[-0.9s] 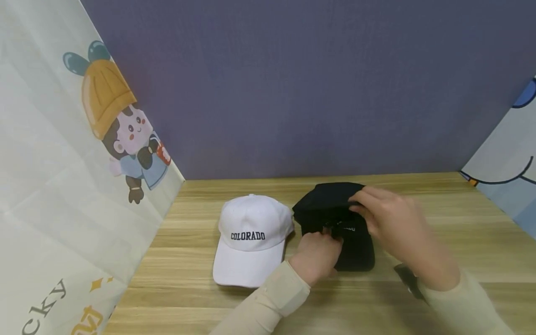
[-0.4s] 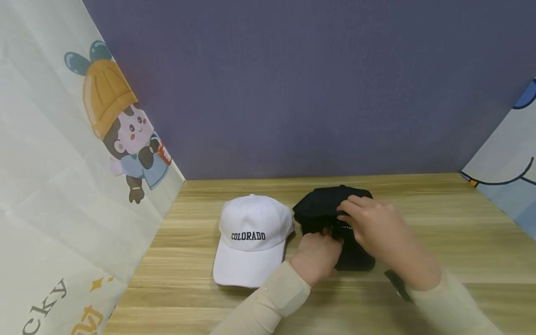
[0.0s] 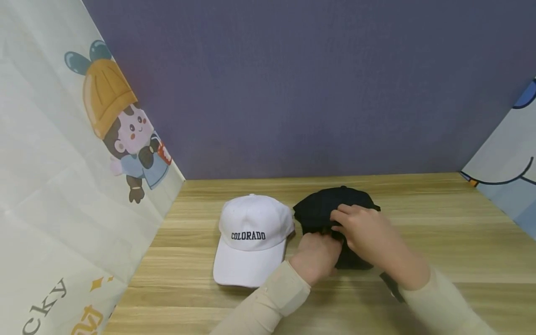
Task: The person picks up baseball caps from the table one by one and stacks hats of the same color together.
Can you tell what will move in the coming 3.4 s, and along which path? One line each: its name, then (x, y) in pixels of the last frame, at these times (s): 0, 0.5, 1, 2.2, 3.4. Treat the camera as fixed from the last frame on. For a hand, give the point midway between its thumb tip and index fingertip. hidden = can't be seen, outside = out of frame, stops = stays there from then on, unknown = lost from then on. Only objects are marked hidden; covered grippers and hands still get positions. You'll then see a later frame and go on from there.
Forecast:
left hand: (337, 265) (336, 263) (337, 263) (340, 296) (334, 272)
right hand: (339, 228) (340, 234) (342, 237) (339, 253) (333, 261)

